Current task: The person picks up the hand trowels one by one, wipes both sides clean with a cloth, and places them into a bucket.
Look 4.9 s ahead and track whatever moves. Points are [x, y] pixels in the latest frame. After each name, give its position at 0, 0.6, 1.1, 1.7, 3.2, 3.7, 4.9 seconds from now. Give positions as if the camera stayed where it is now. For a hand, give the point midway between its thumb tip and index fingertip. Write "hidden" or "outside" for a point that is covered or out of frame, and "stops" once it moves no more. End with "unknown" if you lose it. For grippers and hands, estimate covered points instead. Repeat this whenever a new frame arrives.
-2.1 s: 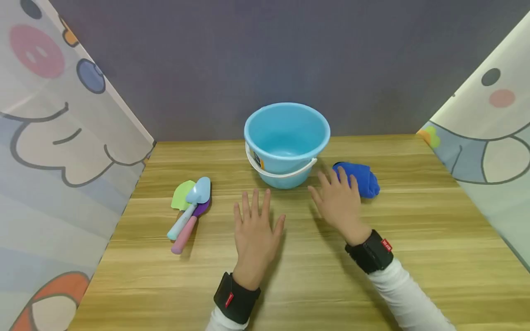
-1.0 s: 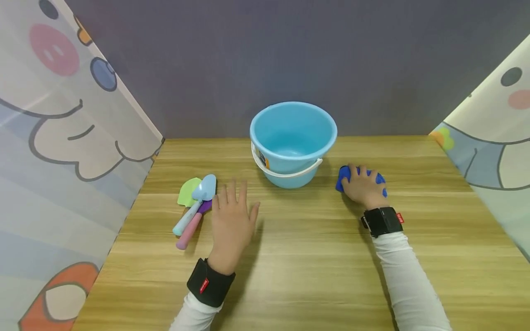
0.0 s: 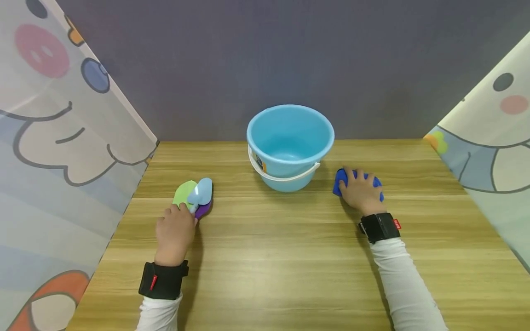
light blue hand trowel: [196, 201] [197, 202] [195, 198] [192, 184] [281, 153] [277, 151] [262, 165]
blue cloth with black trim: [358, 184] [358, 185] [359, 185] [357, 188] [349, 187] [372, 147] [293, 154]
left hand: [183, 222] [183, 221] [180, 220] [174, 202] [265, 163] [261, 163] [258, 167]
right hand: [347, 174] [347, 174] [347, 174] [352, 179] [345, 181] [376, 138] [280, 163]

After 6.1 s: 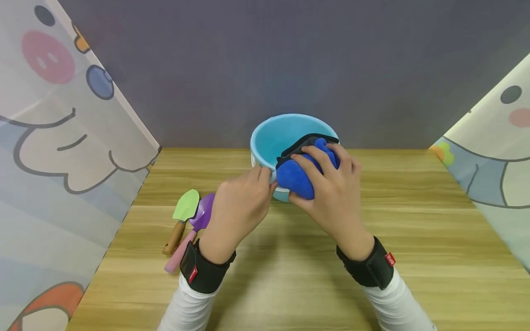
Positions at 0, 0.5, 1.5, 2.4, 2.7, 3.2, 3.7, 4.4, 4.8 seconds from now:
light blue hand trowel: [273, 177] [276, 175] [280, 172] [285, 170] [284, 169] [282, 170] stops
blue cloth with black trim: [306, 166] [310, 165] [315, 163] [327, 157] [331, 154] [335, 154] [341, 152] [357, 147] [358, 147]
right hand: [292, 175] [295, 173] [304, 169] [318, 160] [323, 156] [327, 155] [334, 152] [351, 144] [352, 144]

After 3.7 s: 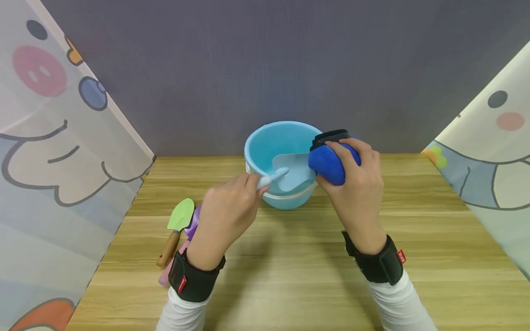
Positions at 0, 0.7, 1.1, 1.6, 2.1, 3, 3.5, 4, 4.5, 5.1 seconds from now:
light blue hand trowel: [274, 176] [272, 174] [272, 174] [271, 175] [268, 176] [267, 182] stops
blue cloth with black trim: [333, 157] [349, 153] [349, 152] [331, 161] [303, 176] stops
right hand: [326, 158] [342, 150] [344, 150] [322, 164] [289, 187] [283, 187] [288, 190] stops

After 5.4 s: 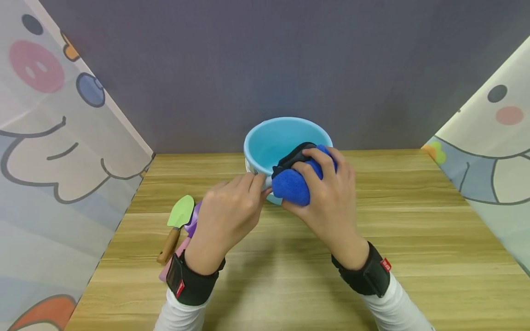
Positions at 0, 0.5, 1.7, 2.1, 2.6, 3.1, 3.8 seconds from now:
light blue hand trowel: [269, 181] [270, 180] [272, 171] [271, 167] [265, 162] [259, 159] [262, 166]
blue cloth with black trim: [301, 173] [303, 171] [319, 165] [330, 158] [350, 151] [350, 152] [356, 151]
left hand: [264, 185] [261, 187] [253, 183] [252, 178] [247, 171] [242, 169] [248, 174]
right hand: [288, 185] [293, 181] [313, 165] [325, 157] [342, 148] [342, 148] [349, 148]

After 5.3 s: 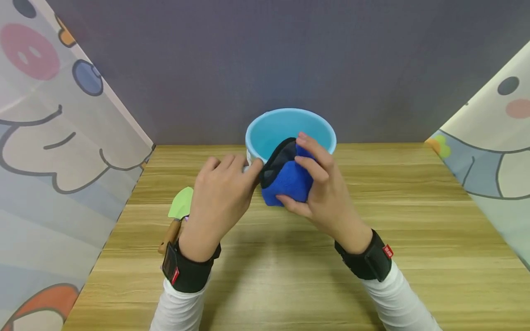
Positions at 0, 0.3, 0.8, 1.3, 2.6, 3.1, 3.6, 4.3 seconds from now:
light blue hand trowel: hidden [264, 172] [266, 174] [263, 174] [268, 173] [267, 169] [266, 167] [264, 161]
blue cloth with black trim: [289, 173] [298, 168] [297, 169] [291, 169] [297, 169] [306, 164] [316, 161] [346, 145]
left hand: [252, 169] [260, 173] [260, 178] [258, 179] [256, 175] [252, 170] [249, 168] [250, 163]
right hand: [287, 180] [290, 173] [292, 174] [284, 165] [280, 177] [288, 173] [301, 165] [332, 140]

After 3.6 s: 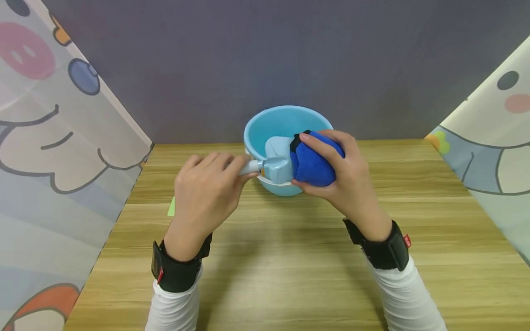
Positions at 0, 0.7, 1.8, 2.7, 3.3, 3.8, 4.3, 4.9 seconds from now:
blue cloth with black trim: [316, 159] [347, 142] [312, 162] [292, 170] [297, 169] [300, 168] [303, 170] [308, 168]
left hand: [248, 166] [249, 162] [263, 176] [257, 173] [260, 175] [260, 175] [260, 175] [257, 172]
right hand: [300, 163] [332, 138] [294, 171] [273, 181] [281, 175] [286, 171] [288, 169] [296, 164]

